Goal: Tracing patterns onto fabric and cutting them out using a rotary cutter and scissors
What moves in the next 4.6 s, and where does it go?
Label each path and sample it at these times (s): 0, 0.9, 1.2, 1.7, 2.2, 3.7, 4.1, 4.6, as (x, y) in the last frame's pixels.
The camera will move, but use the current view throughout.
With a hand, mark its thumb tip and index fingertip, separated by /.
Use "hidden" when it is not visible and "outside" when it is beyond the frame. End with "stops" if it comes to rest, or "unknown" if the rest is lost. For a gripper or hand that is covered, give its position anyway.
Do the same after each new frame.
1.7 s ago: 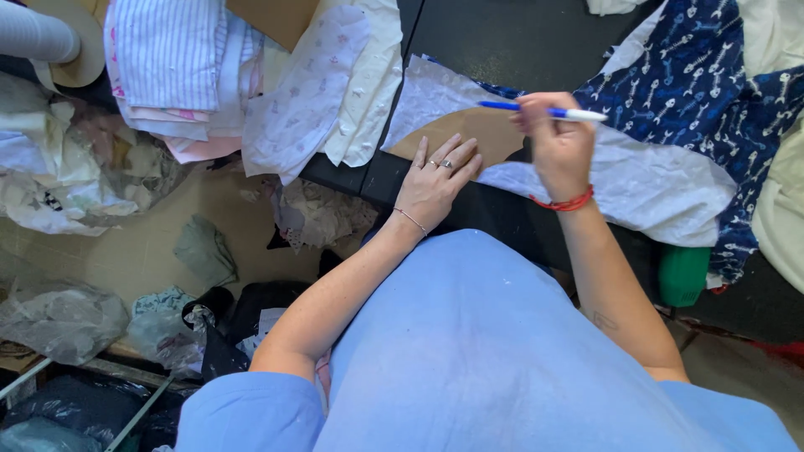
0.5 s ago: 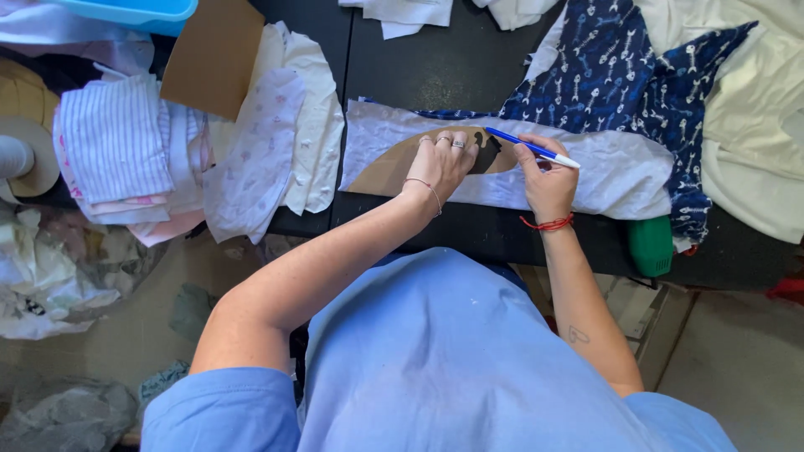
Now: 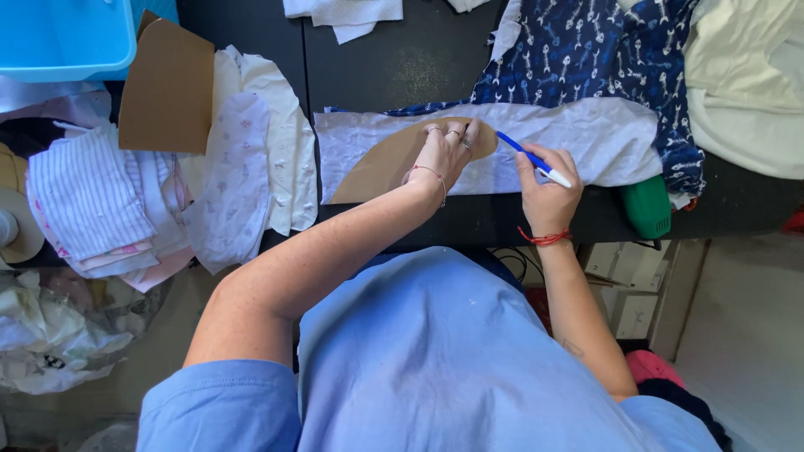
blue and white pen: (534, 159) (462, 223) (731, 203) (701, 204) stops
curved cardboard template with cat silhouette: (397, 158) (397, 158) (397, 158) (397, 158) (446, 112) (348, 85) stops
green electric rotary cutter: (647, 206) (647, 206) (647, 206) (647, 201) (654, 183) (418, 260) (412, 249) (406, 230)
left hand: (453, 154)/(473, 139) (453, 152)/(485, 141) (405, 200)/(445, 142) (410, 207)/(429, 154) (406, 134)/(423, 107) (391, 168)/(402, 136) (389, 170)/(397, 120) (388, 163)/(399, 113)
right hand: (517, 151)/(524, 145) (455, 215)/(457, 213) (716, 199)/(714, 225) (665, 199)/(679, 194) (642, 200)/(672, 177) (393, 251)/(428, 241) (386, 233)/(421, 231) (383, 196)/(416, 215)

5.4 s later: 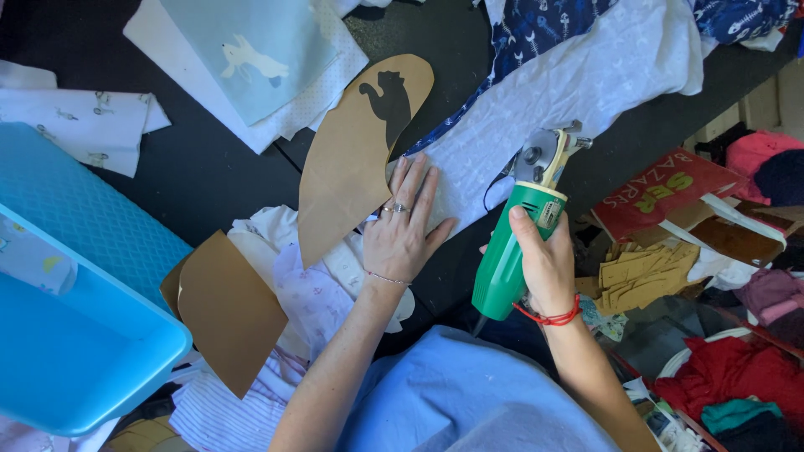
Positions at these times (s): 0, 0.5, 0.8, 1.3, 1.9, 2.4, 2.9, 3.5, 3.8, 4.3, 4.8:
green electric rotary cutter: (528, 223) (566, 202) (597, 187) (622, 134) (610, 67) (554, 64) (498, 82) (452, 119) (431, 144) (414, 181) (402, 223)
left hand: (452, 214)/(441, 169) (453, 220)/(441, 178) (460, 225)/(447, 185) (454, 207)/(444, 185) (531, 196)/(533, 183) (536, 191)/(528, 172) (534, 197)/(519, 175) (533, 193)/(515, 169) (535, 196)/(513, 168) (536, 198)/(512, 165) (532, 192)/(511, 171)
right hand: (512, 205)/(527, 201) (537, 194)/(557, 187) (552, 200)/(579, 169) (607, 170)/(614, 115) (615, 117)/(599, 66) (579, 123)/(547, 77) (527, 141)/(489, 101) (483, 171)/(439, 141) (465, 190)/(418, 165) (449, 224)/(401, 200) (438, 267)/(393, 242)

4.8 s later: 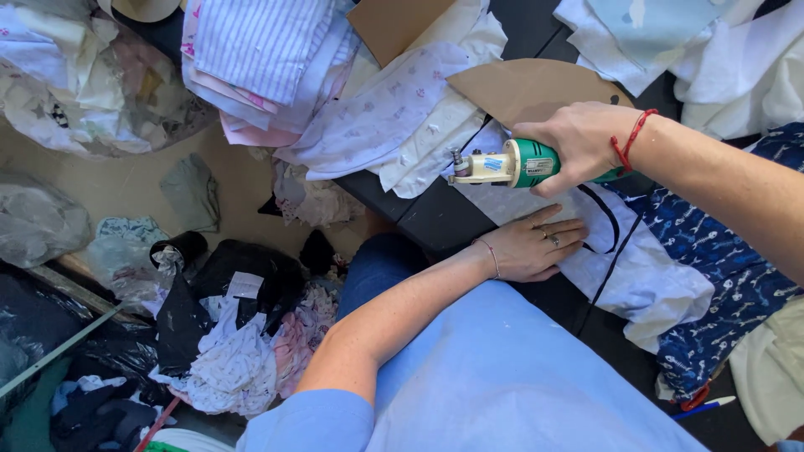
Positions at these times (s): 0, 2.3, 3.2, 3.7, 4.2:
green electric rotary cutter: (534, 163) hidden (724, 443) stops
red-handled scissors: (697, 394) hidden (738, 393) outside (711, 319)
small pale and navy fabric offcut: hidden (557, 169) (527, 159) (532, 160) (539, 172)
left hand: (563, 268)/(584, 242) (467, 68)/(518, 51) (625, 207)/(640, 194) (637, 217)/(627, 208) (645, 225)/(631, 225)
right hand: (533, 199)/(529, 156) (704, 385)/(710, 381) (686, 396)/(708, 391) (691, 428)/(697, 430) (636, 303)/(587, 276)

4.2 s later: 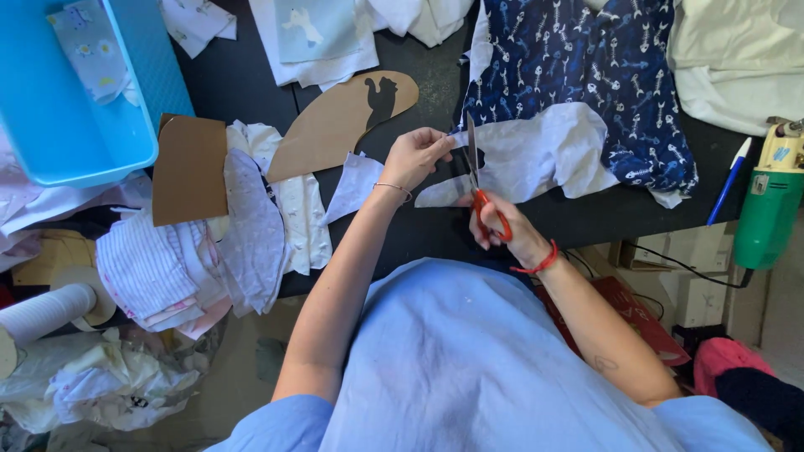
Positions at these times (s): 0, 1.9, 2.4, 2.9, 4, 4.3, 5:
red-handled scissors: (479, 188) hidden (714, 151) (717, 91) (708, 139) stops
navy fishbone-print fabric with pale reverse: (572, 100) (572, 100) (568, 77) (573, 70) (535, 94) (524, 149) (470, 145)
small pale and navy fabric offcut: (356, 183) outside hidden hidden hidden hidden hidden
left hand: (454, 139)/(452, 146) (54, 408)/(25, 418) (424, 236)/(414, 208) (544, 201)/(525, 204) (402, 340)/(386, 324) (422, 373)/(398, 351) (396, 317)/(399, 314)

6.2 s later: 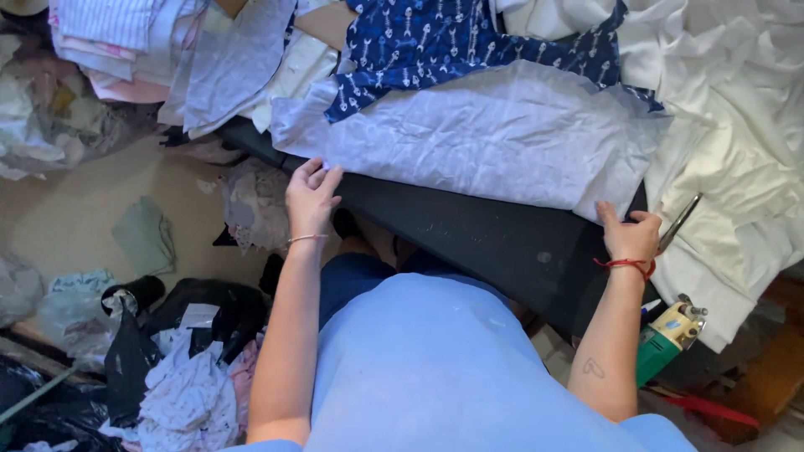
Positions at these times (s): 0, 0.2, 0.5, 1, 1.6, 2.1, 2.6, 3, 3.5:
navy fishbone-print fabric with pale reverse: (484, 107) (483, 112) (489, 93) (426, 173) (260, 238) (193, 371) (202, 408) stops
left hand: (338, 169)/(320, 162) (366, 151)/(352, 151) (414, 159)/(399, 161) (243, 375)/(191, 375) outside/(140, 425) outside (220, 399)/(214, 397) (272, 312)/(270, 303) (285, 305)/(285, 299)
right hand: (600, 207)/(627, 219) (595, 192)/(607, 205) (510, 149)/(523, 132) (267, 341)/(282, 281) (133, 415)/(129, 402) outside/(109, 444) (190, 389)/(183, 368) (309, 268)/(309, 262) (276, 232)/(276, 222)

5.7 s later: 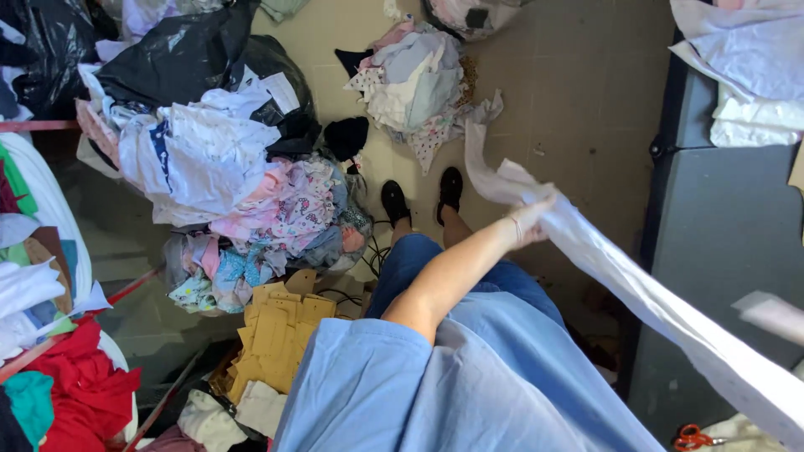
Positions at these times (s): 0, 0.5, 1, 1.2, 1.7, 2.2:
long white fabric strip: (616, 270) (601, 262) (583, 179) (567, 182) (697, 266) (741, 278)
left hand: (554, 192)/(545, 203) (535, 182)/(527, 180) (553, 188)/(569, 164) (558, 195)/(580, 177) (623, 214)/(637, 209) (576, 219)/(579, 207)

